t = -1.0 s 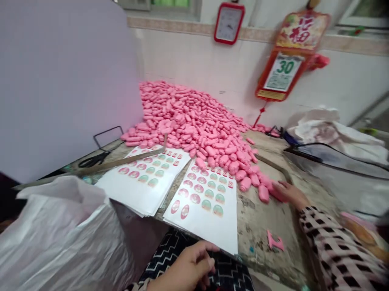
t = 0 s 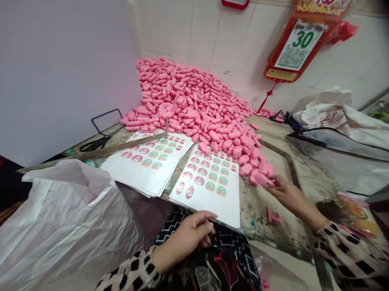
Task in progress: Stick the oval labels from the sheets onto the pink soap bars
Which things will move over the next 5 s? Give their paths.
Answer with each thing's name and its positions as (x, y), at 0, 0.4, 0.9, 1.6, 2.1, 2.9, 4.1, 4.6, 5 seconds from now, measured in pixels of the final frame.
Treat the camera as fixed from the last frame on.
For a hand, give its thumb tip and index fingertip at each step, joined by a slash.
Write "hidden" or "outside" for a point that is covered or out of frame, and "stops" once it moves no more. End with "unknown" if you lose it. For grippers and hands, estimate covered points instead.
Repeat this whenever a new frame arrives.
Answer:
pink soap bar: (263, 179) (199, 220) (175, 213) (185, 218) (185, 217) (185, 218) (184, 217) (183, 219) (170, 214)
pink oval label: (190, 192) (190, 192) (190, 192) (190, 192) (190, 192) (190, 192) (189, 192) (195, 185) (192, 188)
small metal picking tool: hidden (211, 204) (204, 190) hidden hidden hidden hidden hidden hidden
left hand: (213, 226)/(216, 217) (198, 227)/(199, 219) (187, 218)/(185, 216) (187, 221)/(195, 203) (188, 219)/(195, 204) (188, 218)/(196, 202) (187, 218)/(196, 201) (186, 218)/(196, 203) (172, 194)/(185, 199)
right hand: (264, 187)/(265, 180) (203, 210)/(202, 206) (202, 191)/(200, 191) (198, 189)/(199, 190) (199, 191)/(199, 192) (198, 193)/(199, 196) (194, 190)/(199, 195) (198, 185)/(204, 190) (197, 189)/(201, 193)

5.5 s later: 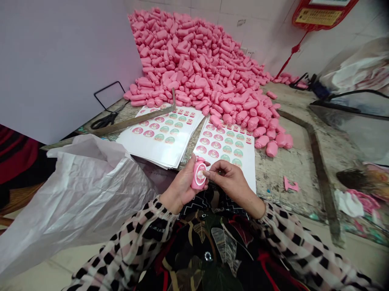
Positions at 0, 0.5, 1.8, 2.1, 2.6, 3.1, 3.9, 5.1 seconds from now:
pink soap bar: (199, 175) (199, 175) (243, 199) (289, 197) hidden hidden hidden hidden
pink soap bar: (272, 149) (272, 149) (272, 149) (272, 149) (272, 149) (270, 149) (190, 190) (199, 184)
pink oval label: (200, 174) (200, 175) (244, 205) (292, 201) hidden hidden hidden hidden
small metal picking tool: hidden hidden hidden (314, 198) (294, 225) (261, 200) (213, 164) hidden
left hand: (196, 156)/(208, 165) (196, 155)/(206, 162) (248, 196)/(250, 190) (256, 210)/(256, 197) (254, 208)/(254, 203) (243, 199)/(245, 198) (199, 178)/(198, 178) (198, 185)/(202, 169)
right hand: (207, 172)/(210, 175) (205, 173)/(209, 176) (251, 198)/(246, 193) (299, 199)/(293, 192) (289, 225)/(283, 217) (271, 144)/(277, 144) (215, 166)/(211, 165) (204, 162)/(202, 163)

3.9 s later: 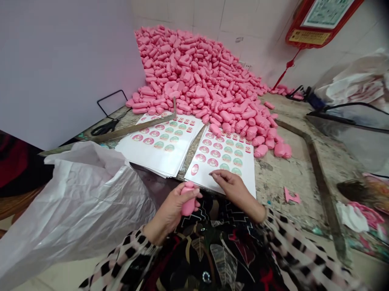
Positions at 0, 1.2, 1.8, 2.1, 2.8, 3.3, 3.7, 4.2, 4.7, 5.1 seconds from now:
pink soap bar: (188, 200) (198, 194) (199, 193) (199, 192) (198, 192) hidden hidden hidden (187, 182) (193, 183)
pink oval label: (194, 169) (194, 169) (194, 169) (194, 169) (194, 169) (194, 169) (194, 170) (202, 166) (193, 178) (195, 183)
left hand: (199, 189)/(197, 188) (197, 195)/(201, 179) (196, 194)/(201, 177) (195, 194)/(200, 179) (196, 194)/(201, 179) (196, 193)/(201, 178) (196, 194)/(201, 178) (195, 196)/(201, 181) (185, 162)/(198, 163) (192, 163)/(206, 167)
right hand: (215, 176)/(210, 175) (203, 171)/(202, 172) (202, 175)/(201, 176) (201, 176)/(200, 178) (204, 167)/(203, 168) (200, 168)/(202, 172) (197, 167)/(202, 170) (206, 163)/(211, 168) (200, 176)/(206, 178) (201, 181)/(206, 183)

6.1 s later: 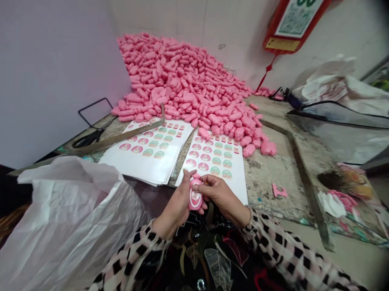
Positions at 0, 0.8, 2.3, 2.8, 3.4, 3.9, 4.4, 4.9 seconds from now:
white label sheet: (215, 163) (215, 163) (228, 150) (228, 174) (159, 151) (145, 148) (149, 145) (149, 145)
left hand: (189, 173)/(200, 173) (228, 217)/(231, 205) (221, 149)/(214, 136) (201, 179)/(207, 172) (161, 170)/(165, 167) (158, 175)/(160, 177) (175, 181)/(180, 186) (215, 173)/(214, 159)
right hand: (196, 183)/(197, 185) (296, 256)/(292, 253) (254, 153)/(249, 156) (255, 151)/(253, 146) (195, 138)/(194, 136) (176, 135)/(174, 133) (202, 133)/(200, 130) (228, 142)/(228, 139)

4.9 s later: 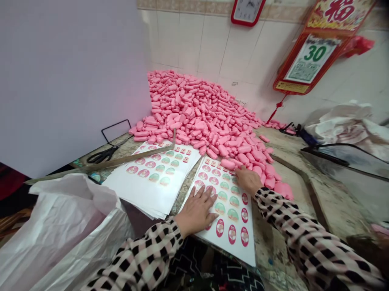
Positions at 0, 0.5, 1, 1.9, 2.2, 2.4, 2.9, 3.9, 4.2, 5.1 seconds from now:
pink soap bar: hidden hidden hidden (240, 173) (247, 185) (247, 185) (247, 185) (238, 207) (230, 219) (232, 254)
left hand: (218, 217)/(218, 197) (220, 211)/(219, 193) (220, 211)/(218, 192) (220, 212)/(217, 193) (213, 204)/(209, 186) (208, 198)/(202, 184) (207, 198)/(203, 183) (237, 205)/(233, 195) (235, 215)/(228, 211) (249, 257)/(247, 267)
right hand: (236, 177)/(235, 173) (199, 149)/(196, 143) (212, 159)/(212, 155) (252, 181)/(247, 171) (256, 201)/(251, 194) (256, 213)/(255, 206) (253, 220)/(253, 221) (246, 209)/(245, 213) (239, 221)/(235, 220) (242, 242)/(232, 228)

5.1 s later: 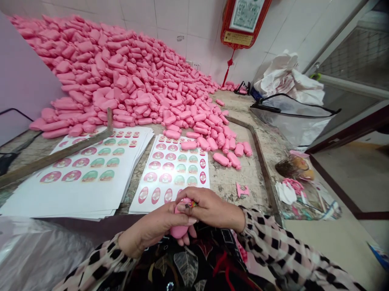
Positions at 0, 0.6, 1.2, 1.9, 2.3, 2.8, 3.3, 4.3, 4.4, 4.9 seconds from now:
pink soap bar: (180, 221) (202, 177) (203, 179) (202, 179) (203, 179) (203, 179) (204, 178) (181, 179) stops
pink oval label: (202, 163) (202, 163) (202, 163) (202, 163) (202, 163) (202, 163) (203, 163) (185, 182) (184, 183) (182, 184)
small metal picking tool: (190, 205) (209, 162) (209, 161) (209, 163) (208, 159) (209, 160) hidden hidden hidden hidden
left hand: (195, 217)/(196, 224) (204, 182)/(204, 175) (205, 185)/(206, 172) (205, 185)/(206, 172) (205, 185)/(205, 173) (206, 186)/(208, 172) (206, 187)/(208, 172) (170, 161)/(187, 165) (172, 161)/(188, 165) (173, 163)/(191, 166)
right hand: (184, 209)/(177, 199) (211, 164)/(209, 163) (211, 162)/(209, 163) (210, 164)/(209, 165) (209, 161)/(208, 161) (209, 161)/(208, 162) (205, 161)/(208, 162) (189, 178)/(194, 179) stops

